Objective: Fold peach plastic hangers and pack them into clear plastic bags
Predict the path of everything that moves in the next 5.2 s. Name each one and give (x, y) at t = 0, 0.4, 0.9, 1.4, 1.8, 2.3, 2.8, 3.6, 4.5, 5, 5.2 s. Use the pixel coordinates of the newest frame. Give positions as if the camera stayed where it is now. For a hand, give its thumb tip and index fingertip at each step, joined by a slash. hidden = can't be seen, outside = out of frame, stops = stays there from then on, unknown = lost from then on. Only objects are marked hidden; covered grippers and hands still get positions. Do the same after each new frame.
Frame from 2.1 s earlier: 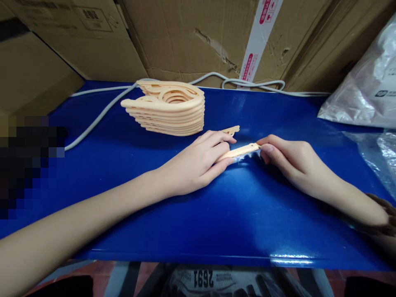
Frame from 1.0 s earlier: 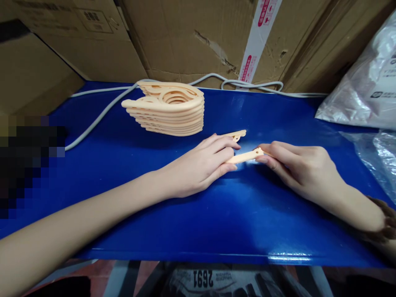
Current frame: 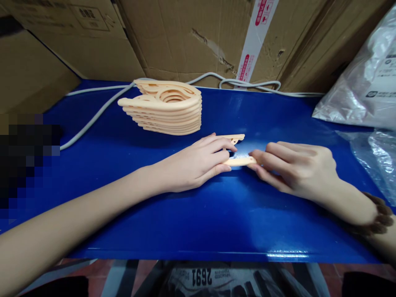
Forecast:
peach folding plastic hanger: (230, 154) (233, 165) (229, 170) (231, 174) (222, 176) (227, 155) (228, 152) (229, 161) (169, 51) (169, 190) (169, 190)
left hand: (230, 167)/(228, 170) (232, 179)/(221, 182) (227, 160)/(233, 152) (226, 158)/(229, 151) (225, 157)/(225, 147) (202, 145)/(223, 148) (210, 143)/(225, 139) (227, 180)/(234, 142) (170, 83)/outside (156, 73)/(160, 37) (211, 269)/(209, 181)
right hand: (253, 163)/(255, 159) (248, 185)/(261, 191) (249, 190)/(246, 177) (242, 192)/(243, 170) (235, 223)/(229, 197) (257, 155)/(237, 152) (244, 161)/(240, 148) (243, 179)/(227, 155) (248, 160)/(242, 138) stops

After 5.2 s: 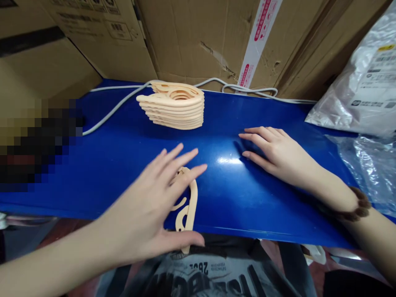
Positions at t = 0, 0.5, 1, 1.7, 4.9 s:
peach folding plastic hanger: (181, 200) (184, 200) (180, 169) (179, 85) (174, 90)
left hand: (203, 230)/(207, 163) (193, 212)/(217, 178) (197, 173)/(189, 147) (180, 100)/(192, 63) unknown
right hand: (244, 154)/(239, 138) (242, 155)/(236, 143) (242, 155)/(237, 143) (241, 155)/(237, 144) (336, 137)/(347, 135)

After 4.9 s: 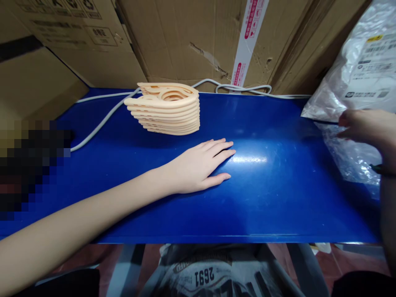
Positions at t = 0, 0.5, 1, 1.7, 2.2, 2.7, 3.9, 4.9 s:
clear plastic bag: (353, 151) (353, 151) (342, 119) (257, 168) (255, 157) (255, 151) (249, 158) (250, 163)
right hand: (332, 129)/(342, 125) (327, 129)/(346, 121) (317, 97)/(329, 81) (250, 162)/(238, 145) (248, 160)/(247, 134) (264, 211)/(232, 162) (269, 147)/(257, 133) (259, 198)/(240, 140)

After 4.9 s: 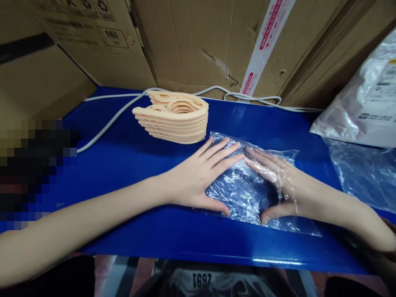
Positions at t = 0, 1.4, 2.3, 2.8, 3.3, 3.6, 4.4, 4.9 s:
peach folding plastic hanger: (173, 105) (173, 105) (174, 93) (239, 131) (296, 163) (259, 155) (244, 155) (235, 153)
right hand: (260, 219)/(246, 159) (279, 141)/(278, 124) (169, 115)/(163, 50) unknown

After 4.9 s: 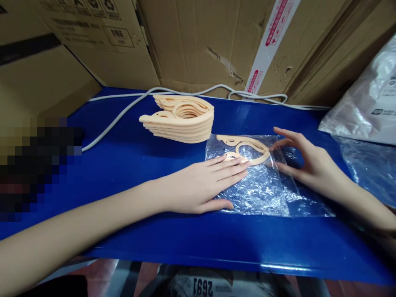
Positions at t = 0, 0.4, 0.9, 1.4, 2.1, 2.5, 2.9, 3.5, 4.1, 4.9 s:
bunch of folded peach hangers: hidden hidden hidden hidden (182, 112) (180, 114) (195, 116) (259, 197) (262, 178) (309, 154)
left hand: (234, 208)/(247, 175) (235, 205)/(249, 179) (219, 201)/(251, 189) (227, 207)/(254, 190) (204, 142)/(194, 93) (197, 133)/(190, 95) (208, 155)/(202, 91) (253, 228)/(265, 174) (245, 202)/(250, 154) (238, 192)/(249, 152)
right hand: (273, 160)/(271, 128) (273, 161)/(267, 129) (274, 163)/(267, 133) (270, 161)/(261, 134) (279, 158)/(269, 136) (281, 162)/(271, 139) (288, 159)/(276, 143) (281, 193)/(273, 157) (268, 202)/(271, 153) (310, 171)/(306, 127)

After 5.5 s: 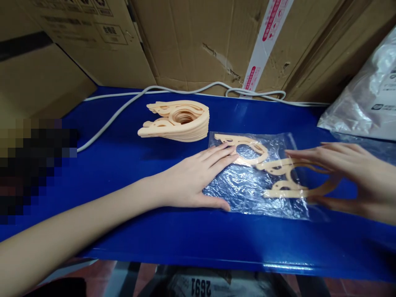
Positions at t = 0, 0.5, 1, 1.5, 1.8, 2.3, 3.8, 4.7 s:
bunch of folded peach hangers: (296, 178) (285, 183) (272, 184) (256, 187) (250, 186) stops
bunch of folded peach hangers: (176, 117) (176, 117) (176, 117) (176, 117) (176, 117) (176, 117) (227, 160) (259, 175)
left hand: (231, 214)/(238, 157) (232, 214)/(236, 158) (232, 213)/(236, 157) (232, 206)/(236, 157) (231, 205)/(237, 157) (231, 203)/(236, 158) (236, 187)/(229, 127) (243, 194)/(238, 150)
right hand: (304, 187)/(284, 156) (299, 195)/(279, 157) (289, 201)/(269, 157) (279, 198)/(259, 158) (285, 190)/(267, 151) (280, 196)/(259, 156) (295, 171)/(283, 136) (266, 197)/(262, 152)

